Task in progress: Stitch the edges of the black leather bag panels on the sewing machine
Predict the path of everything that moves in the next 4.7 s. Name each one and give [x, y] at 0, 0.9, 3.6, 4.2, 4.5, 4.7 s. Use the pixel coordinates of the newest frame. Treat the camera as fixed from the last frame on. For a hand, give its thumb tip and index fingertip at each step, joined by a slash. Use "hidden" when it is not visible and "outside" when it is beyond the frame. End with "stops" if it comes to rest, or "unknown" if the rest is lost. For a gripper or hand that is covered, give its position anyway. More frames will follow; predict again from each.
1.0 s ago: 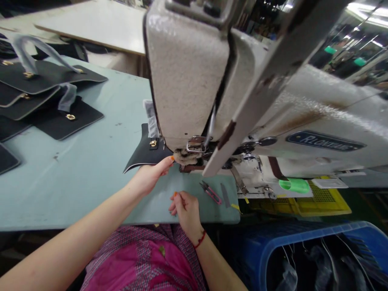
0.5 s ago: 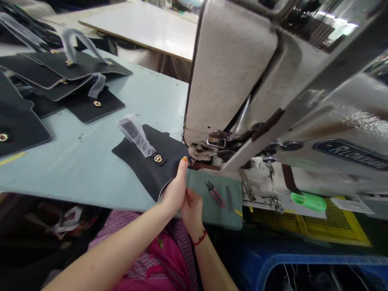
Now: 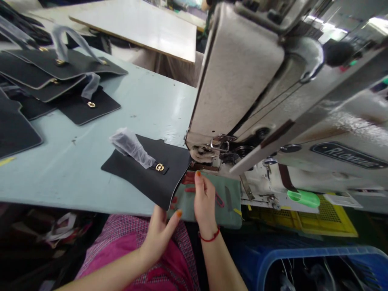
black leather bag panel with wrapped handle: [149, 168] [149, 177] [133, 148] [134, 150] stops
left hand: [177, 209]/[172, 193] [168, 188]/[175, 156] [167, 181]/[161, 188] [188, 161]/[175, 168] [187, 159]/[175, 170] [187, 158]/[174, 173]
right hand: [197, 173]/[189, 185] [186, 167]/[194, 185] [191, 158]/[181, 172] [197, 165]/[186, 171] [192, 163]/[182, 173] [191, 162]/[183, 171]

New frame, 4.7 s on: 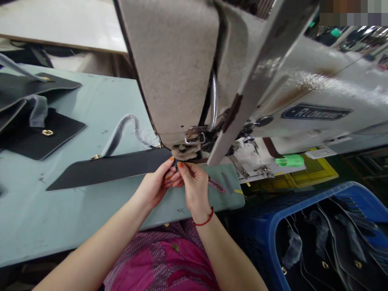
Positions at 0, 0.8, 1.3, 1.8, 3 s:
right hand: [180, 161]/[174, 172] [179, 160]/[175, 170] [180, 163]/[178, 172] [185, 188]/[184, 198] [185, 190]/[183, 196]

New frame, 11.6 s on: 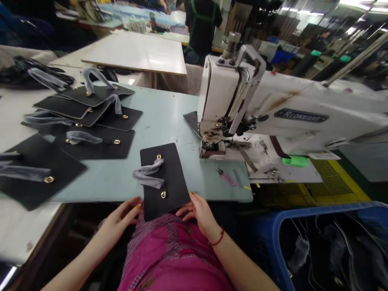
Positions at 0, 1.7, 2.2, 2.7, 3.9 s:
black leather bag panel with wrapped handle: [162, 179] [185, 145] [187, 146] [189, 146] [182, 143]
left hand: [137, 206]/[138, 199] [192, 143]/[190, 143] [195, 140]/[194, 140] [192, 148]/[191, 150] [192, 146]/[188, 147]
right hand: [190, 191]/[184, 200] [201, 151]/[193, 164] [203, 148]/[193, 160] [203, 148]/[194, 160] [199, 147]/[190, 160]

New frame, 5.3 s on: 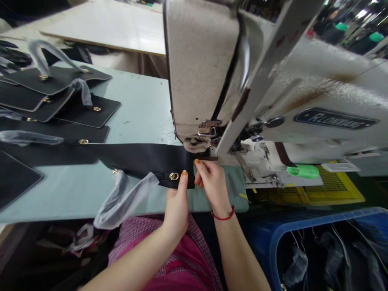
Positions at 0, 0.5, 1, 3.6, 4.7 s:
black leather bag panel with wrapped handle: hidden [175, 117] [182, 110] hidden hidden
black leather bag panel with wrapped handle: [145, 164] [147, 168] [147, 168] [128, 171] [126, 172]
pink thread snips: hidden [218, 180] [192, 179] [221, 186] [221, 186]
left hand: [185, 172]/[188, 167] [160, 128]/[165, 118] [175, 119]/[174, 122] unknown
right hand: [197, 159]/[194, 174] [222, 184]/[219, 181] [190, 183]/[191, 182] [189, 161]/[194, 176] [189, 178]/[191, 189]

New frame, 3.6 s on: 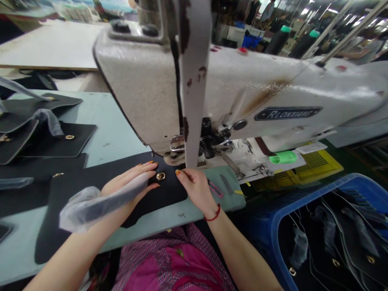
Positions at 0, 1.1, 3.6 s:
black leather bag panel with wrapped handle: [112, 198] [110, 200] [146, 173]
right hand: [177, 173]/[185, 186] [178, 190]/[184, 200] [174, 166]/[174, 183]

